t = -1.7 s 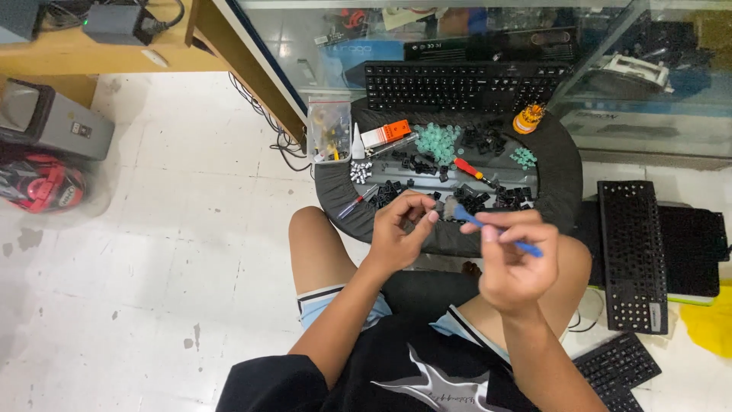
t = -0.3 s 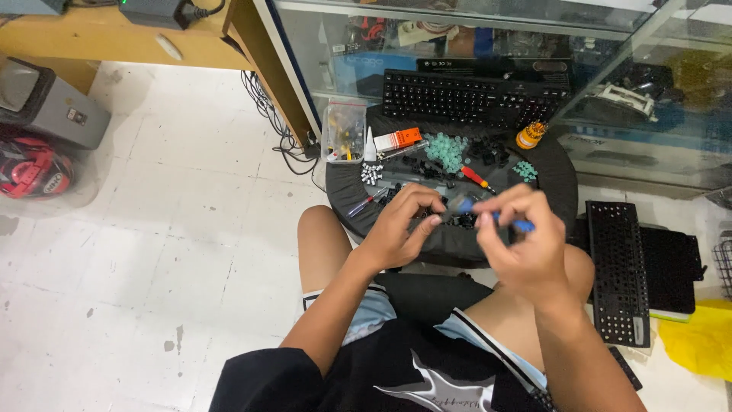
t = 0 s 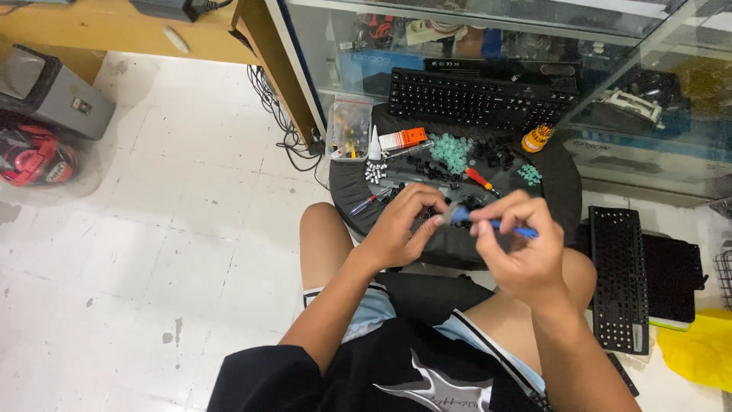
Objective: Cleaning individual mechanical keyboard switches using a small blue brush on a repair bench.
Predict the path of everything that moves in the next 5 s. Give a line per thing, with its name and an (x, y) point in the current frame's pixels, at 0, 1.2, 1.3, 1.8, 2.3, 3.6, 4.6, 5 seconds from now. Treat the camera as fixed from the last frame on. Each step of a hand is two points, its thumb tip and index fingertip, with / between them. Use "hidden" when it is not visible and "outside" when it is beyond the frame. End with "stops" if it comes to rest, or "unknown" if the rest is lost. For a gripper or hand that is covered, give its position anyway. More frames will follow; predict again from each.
small blue brush: (489, 222) (457, 207) (461, 214) (461, 216) (472, 205) (471, 208) (562, 169) (566, 179)
small black keycap: (444, 214) (411, 185) (406, 184) (414, 187) (416, 190) (414, 188) hidden hidden
left hand: (441, 212)/(445, 209) (409, 187)/(415, 182) (404, 187)/(410, 182) (413, 195)/(422, 183) (417, 196)/(427, 188) (419, 185)/(421, 181) (407, 197)/(404, 191) (403, 201)/(397, 195)
right hand: (484, 218)/(507, 234) (450, 205)/(472, 218) (454, 213)/(477, 224) (452, 210)/(472, 236) (470, 202)/(490, 220) (470, 202)/(484, 227) (564, 164)/(572, 168) (568, 175)/(575, 179)

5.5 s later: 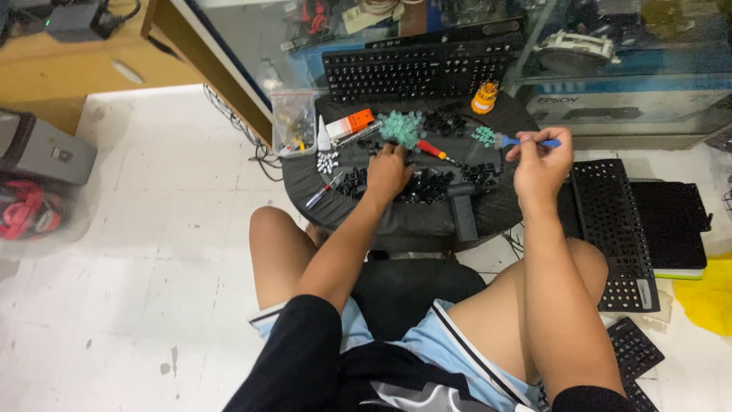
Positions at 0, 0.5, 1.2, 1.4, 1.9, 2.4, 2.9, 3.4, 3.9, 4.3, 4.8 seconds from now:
small blue brush: (526, 142) (463, 146) (418, 151) (418, 146) (415, 140) (415, 147) (400, 158) stops
small black keycap: hidden (415, 159) (387, 157) (386, 155) (384, 160) (388, 161) (382, 159) (382, 157) (376, 158) stops
left hand: (412, 168)/(402, 153) (416, 163)/(411, 157) (389, 163)/(377, 147) (386, 160)/(371, 145) (383, 164)/(370, 147) (390, 164)/(384, 158) (381, 163)/(376, 159) (381, 158)/(377, 156) (377, 161)/(378, 163) (376, 161)/(372, 169) (374, 163)/(371, 167)
right hand: (527, 137)/(539, 137) (462, 143)/(468, 139) (418, 146)/(424, 140) (418, 142)/(426, 136) (412, 138)/(421, 132) (408, 146)/(419, 139) (400, 155)/(407, 157) stops

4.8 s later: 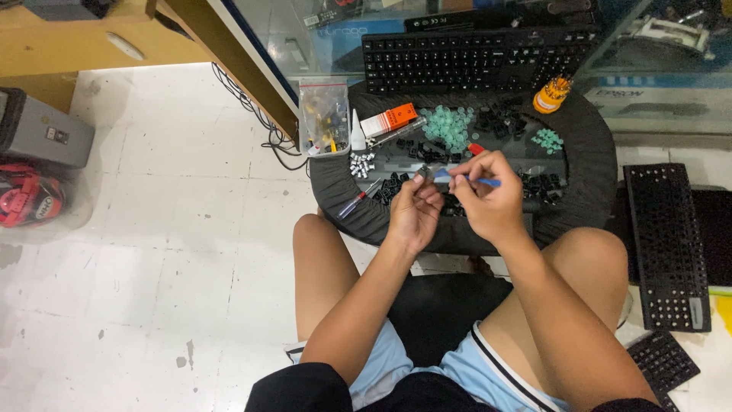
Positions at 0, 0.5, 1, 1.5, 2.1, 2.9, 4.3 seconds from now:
small blue brush: (464, 179) (469, 180) (479, 178) (477, 177) (474, 176) (470, 175) (537, 171)
small black keycap: (423, 173) (421, 178) (434, 186) (437, 191) (430, 187) (419, 173) hidden
left hand: (423, 177)/(419, 181) (426, 183)/(417, 190) (437, 187)/(435, 185) (443, 194)/(417, 193) (435, 187)/(403, 195) (417, 177)/(387, 187) (425, 187)/(424, 177)
right hand: (459, 172)/(472, 182) (462, 178)/(483, 181) (469, 178)/(491, 181) (473, 172)/(489, 179) (468, 179)/(482, 176) (463, 175)/(480, 174) (532, 168)/(550, 173)

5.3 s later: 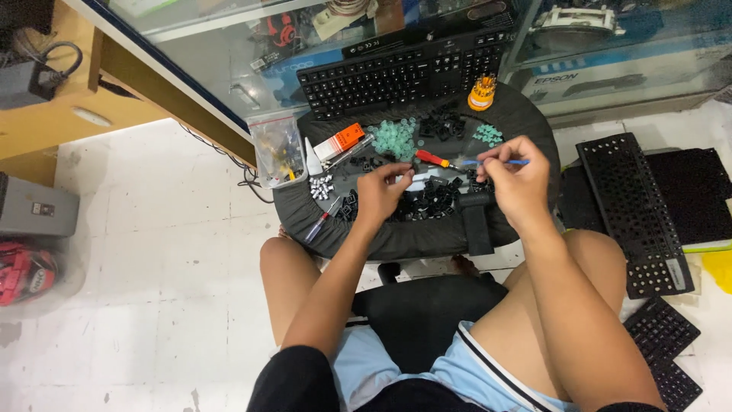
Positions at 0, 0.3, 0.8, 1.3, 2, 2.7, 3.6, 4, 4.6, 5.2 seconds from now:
small blue brush: (492, 162) (438, 180) (412, 191) (398, 201) (419, 183) (417, 194) stops
small black keycap: (413, 167) (391, 186) (381, 189) (376, 185) (385, 198) (385, 204) stops
left hand: (414, 175)/(410, 171) (389, 193)/(383, 185) (380, 194)/(374, 190) (377, 189)/(371, 185) (386, 203)/(381, 196) (386, 208)/(383, 201) stops
right hand: (489, 161)/(502, 162) (434, 177)/(452, 182) (409, 185)/(420, 199) (392, 196)/(403, 209) (413, 184)/(426, 175) (410, 201)/(425, 189) (411, 192)/(423, 187) (415, 188)/(435, 181) stops

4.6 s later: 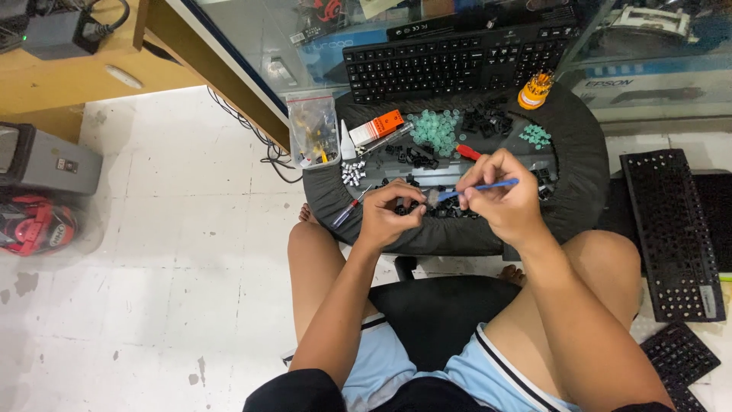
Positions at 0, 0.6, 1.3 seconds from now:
small black keycap: (427, 204) (427, 205) (411, 193)
left hand: (426, 203)/(423, 199) (427, 205)/(424, 201) (413, 194)/(407, 189)
right hand: (460, 191)/(489, 186) (457, 192)/(483, 186) (450, 198)/(468, 190)

